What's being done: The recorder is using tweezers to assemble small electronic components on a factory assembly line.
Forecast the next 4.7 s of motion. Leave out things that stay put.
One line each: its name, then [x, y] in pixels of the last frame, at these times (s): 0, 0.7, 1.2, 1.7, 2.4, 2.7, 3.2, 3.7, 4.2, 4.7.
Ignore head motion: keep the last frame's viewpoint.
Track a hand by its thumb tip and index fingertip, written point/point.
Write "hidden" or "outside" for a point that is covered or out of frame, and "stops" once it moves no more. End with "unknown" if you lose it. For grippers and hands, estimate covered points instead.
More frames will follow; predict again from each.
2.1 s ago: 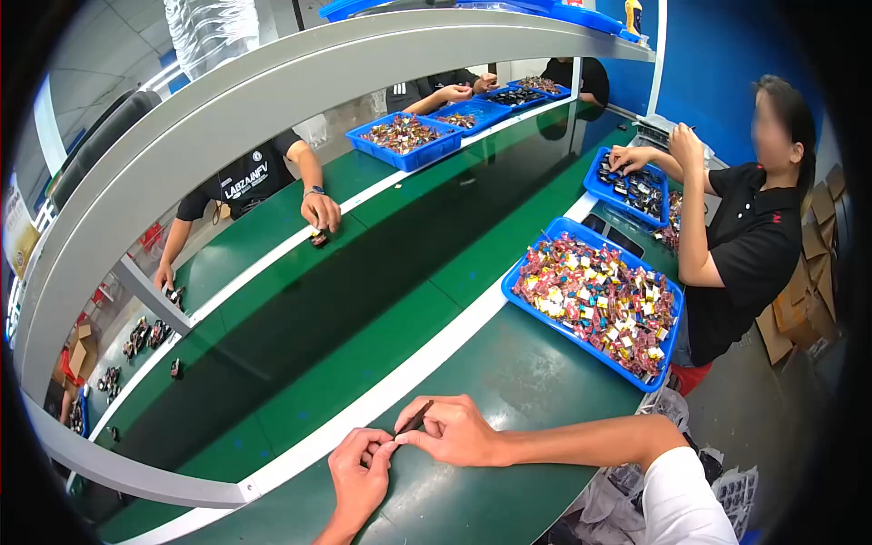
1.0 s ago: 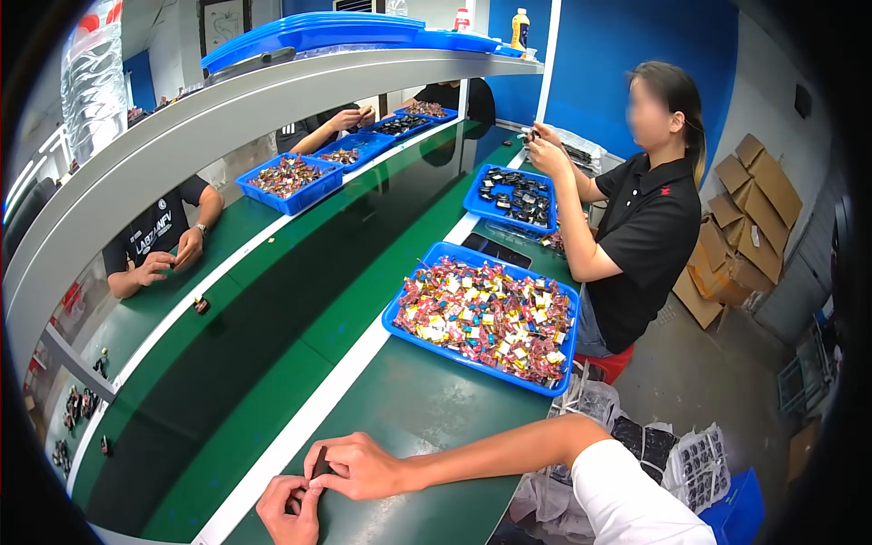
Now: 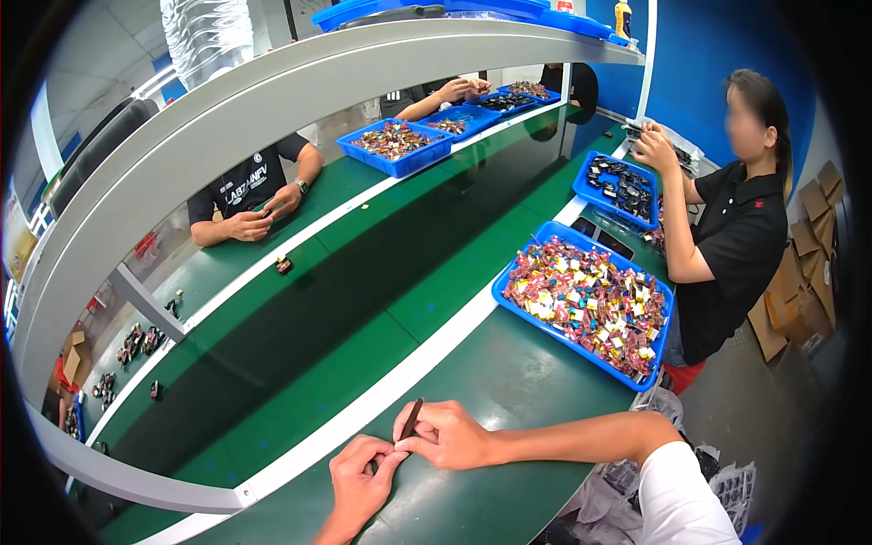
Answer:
black tweezers: [410, 421] [409, 421] [412, 421] [411, 424] [410, 423] [411, 424] [428, 426] [437, 413] stops
right hand: [399, 443]/[400, 433] [400, 440]/[401, 429] [401, 439]/[402, 431] [400, 441]/[402, 432] [400, 440]/[401, 430] [401, 439]/[400, 429] [412, 440]/[414, 432] [423, 428]/[425, 420] stops

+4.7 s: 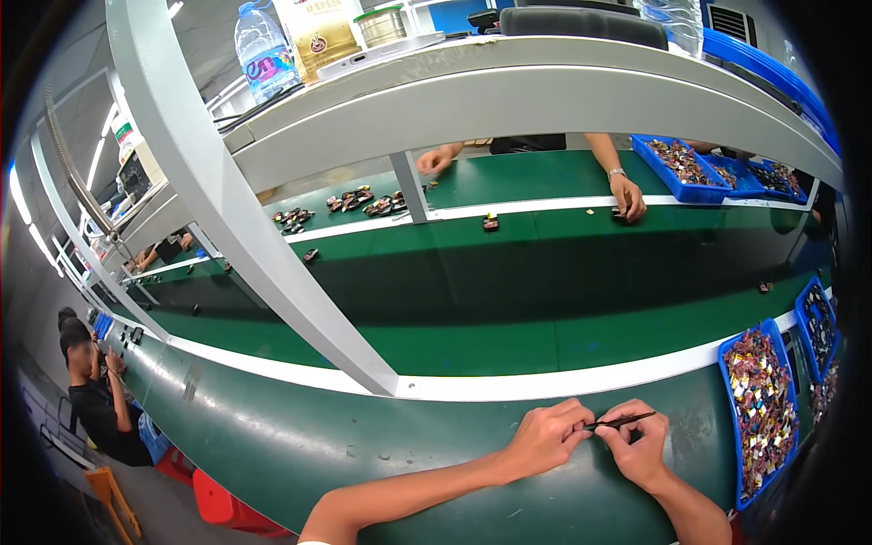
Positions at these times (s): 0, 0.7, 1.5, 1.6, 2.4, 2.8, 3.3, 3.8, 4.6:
black tweezers: [620, 421] [619, 420] [617, 422] [618, 422] [588, 419] [588, 417] [586, 417] [582, 418] [595, 423]
left hand: [585, 430]/[589, 418] [586, 429]/[589, 418] [584, 433]/[588, 422] [584, 434]/[589, 423] [566, 432]/[564, 423] [569, 429]/[567, 421] [567, 431]/[566, 420] [560, 429]/[558, 422] [571, 431]/[570, 423]
right hand: [600, 427]/[607, 420] [601, 427]/[609, 420] [598, 429]/[606, 423] [599, 429]/[607, 423] [583, 429]/[587, 422] [578, 425]/[583, 418] [577, 426]/[583, 419] [575, 427]/[581, 422] [583, 429]/[589, 425]

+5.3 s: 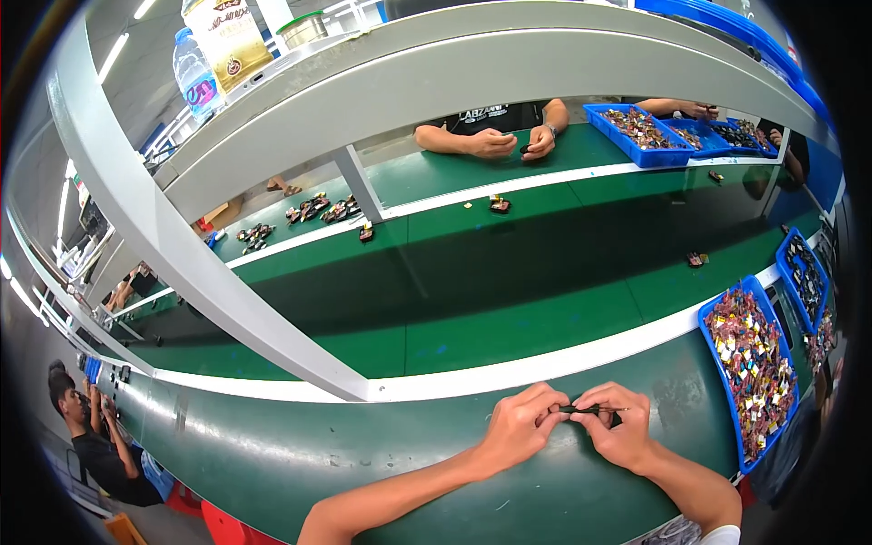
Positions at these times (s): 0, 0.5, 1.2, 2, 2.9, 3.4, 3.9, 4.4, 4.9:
black tweezers: [586, 410] [585, 412] [585, 410] [587, 411] [578, 411] [578, 412] [578, 410] [624, 378] [644, 381]
small black casing with circuit board and yellow battery: [696, 259] [696, 259] [696, 259] [696, 259] [696, 259] [696, 259] [696, 259] [696, 259] [654, 275]
left hand: [560, 412]/[565, 400] [557, 412]/[563, 399] [556, 413]/[561, 401] [559, 413]/[563, 402] [551, 413]/[555, 401] [553, 412]/[555, 401] [553, 413]/[555, 401] [551, 382]/[550, 369] [611, 271]/[605, 274]
right hand: [576, 412]/[583, 407] [575, 414]/[581, 407] [573, 414]/[580, 407] [575, 413]/[582, 406] [566, 413]/[575, 406] [567, 413]/[575, 406] [566, 413]/[575, 407] [611, 380]/[619, 376] [627, 383]/[641, 397]

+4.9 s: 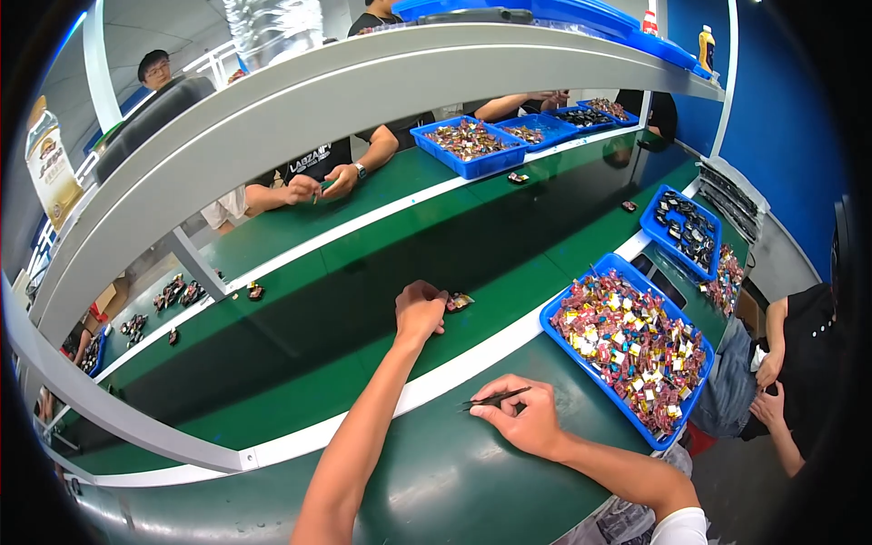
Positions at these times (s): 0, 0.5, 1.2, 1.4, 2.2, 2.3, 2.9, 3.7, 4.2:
black tweezers: [496, 398] [502, 401] [459, 424] [460, 422] [458, 420] [456, 420] [452, 424] [454, 424] [460, 432]
small black casing with circuit board and yellow battery: [458, 301] [418, 336] [340, 462] [340, 452] stops
left hand: [444, 295]/[440, 299] [420, 322]/[417, 328] [402, 432]/[403, 426] [403, 435]/[404, 427] stops
right hand: [477, 405]/[499, 414] [481, 412]/[486, 405] [436, 439]/[444, 430] [439, 435]/[446, 425] [436, 434]/[443, 423] [436, 432]/[444, 422] [433, 437]/[439, 426] [436, 440]/[441, 430] [434, 444]/[445, 440]

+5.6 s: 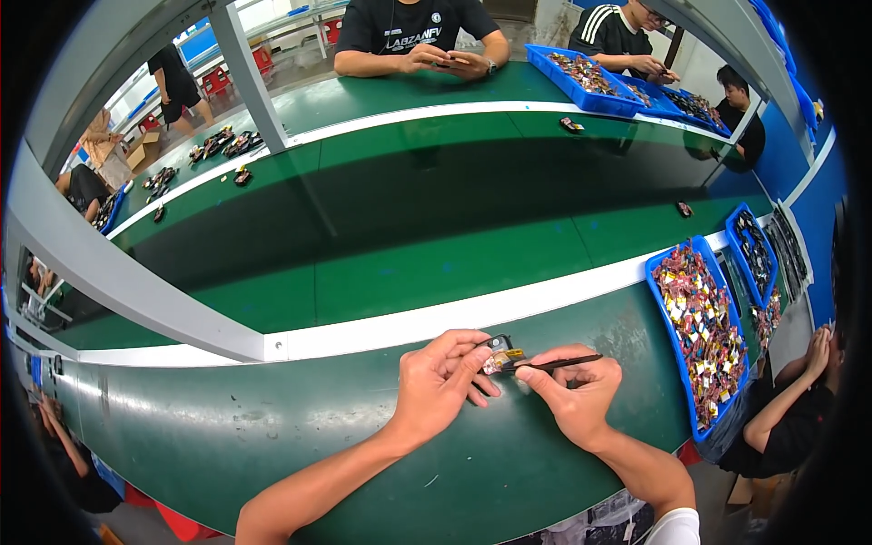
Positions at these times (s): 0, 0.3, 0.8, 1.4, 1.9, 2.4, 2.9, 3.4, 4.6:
black tweezers: [552, 364] [550, 361] [542, 370] [543, 377] [540, 381] [542, 386] [538, 387] [537, 396] [534, 404]
small black casing with circuit board and yellow battery: [499, 356] [496, 357] [501, 360] [503, 363] [507, 362] [525, 368] [525, 362] [531, 363] [516, 387]
left hand: [484, 350]/[487, 338] [483, 350]/[490, 341] [482, 352]/[489, 347] [484, 353]/[493, 351] [483, 353]/[491, 353] [481, 352]/[490, 354] [486, 360]/[492, 352] [492, 366]/[495, 353] [503, 361]/[496, 355]
right hand: [524, 367]/[535, 368] [524, 367]/[537, 365] [520, 376]/[533, 383] [518, 380]/[527, 374] [516, 383]/[526, 376] [514, 385]/[524, 381] [513, 385]/[523, 381] [516, 391]/[521, 390] [527, 392]/[518, 393]

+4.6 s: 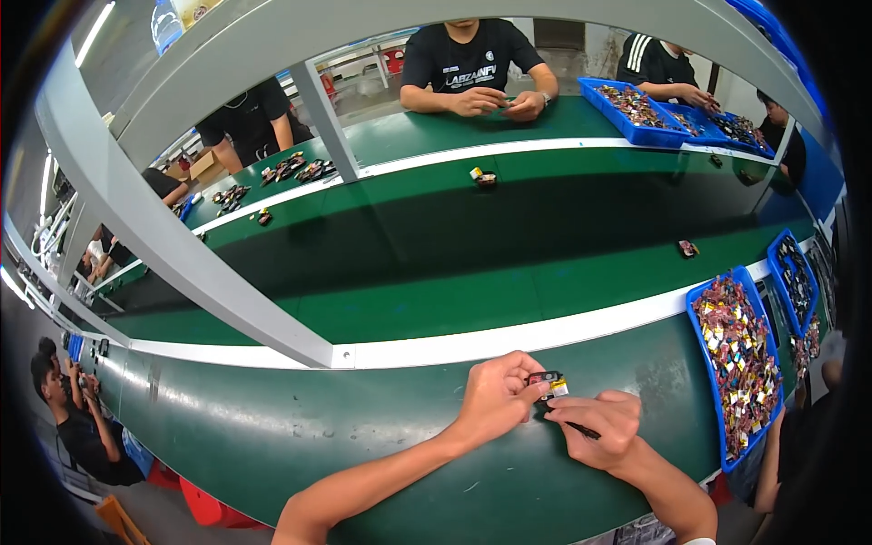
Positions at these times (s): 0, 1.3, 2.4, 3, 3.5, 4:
black tweezers: [571, 424] [578, 382] [565, 385] [574, 385] [564, 381] [561, 381]
small black casing with circuit board and yellow battery: [548, 388] [472, 304] stops
left hand: [547, 383]/[542, 378] [535, 402]/[536, 390] [523, 392]/[523, 394] [530, 396]/[530, 394] [526, 393]/[524, 390] [522, 395]/[521, 389]
right hand: [566, 413]/[557, 412] [561, 390]/[566, 384] [549, 393]/[555, 385] [557, 390]/[561, 383] [549, 391]/[553, 379] [546, 393]/[551, 382]

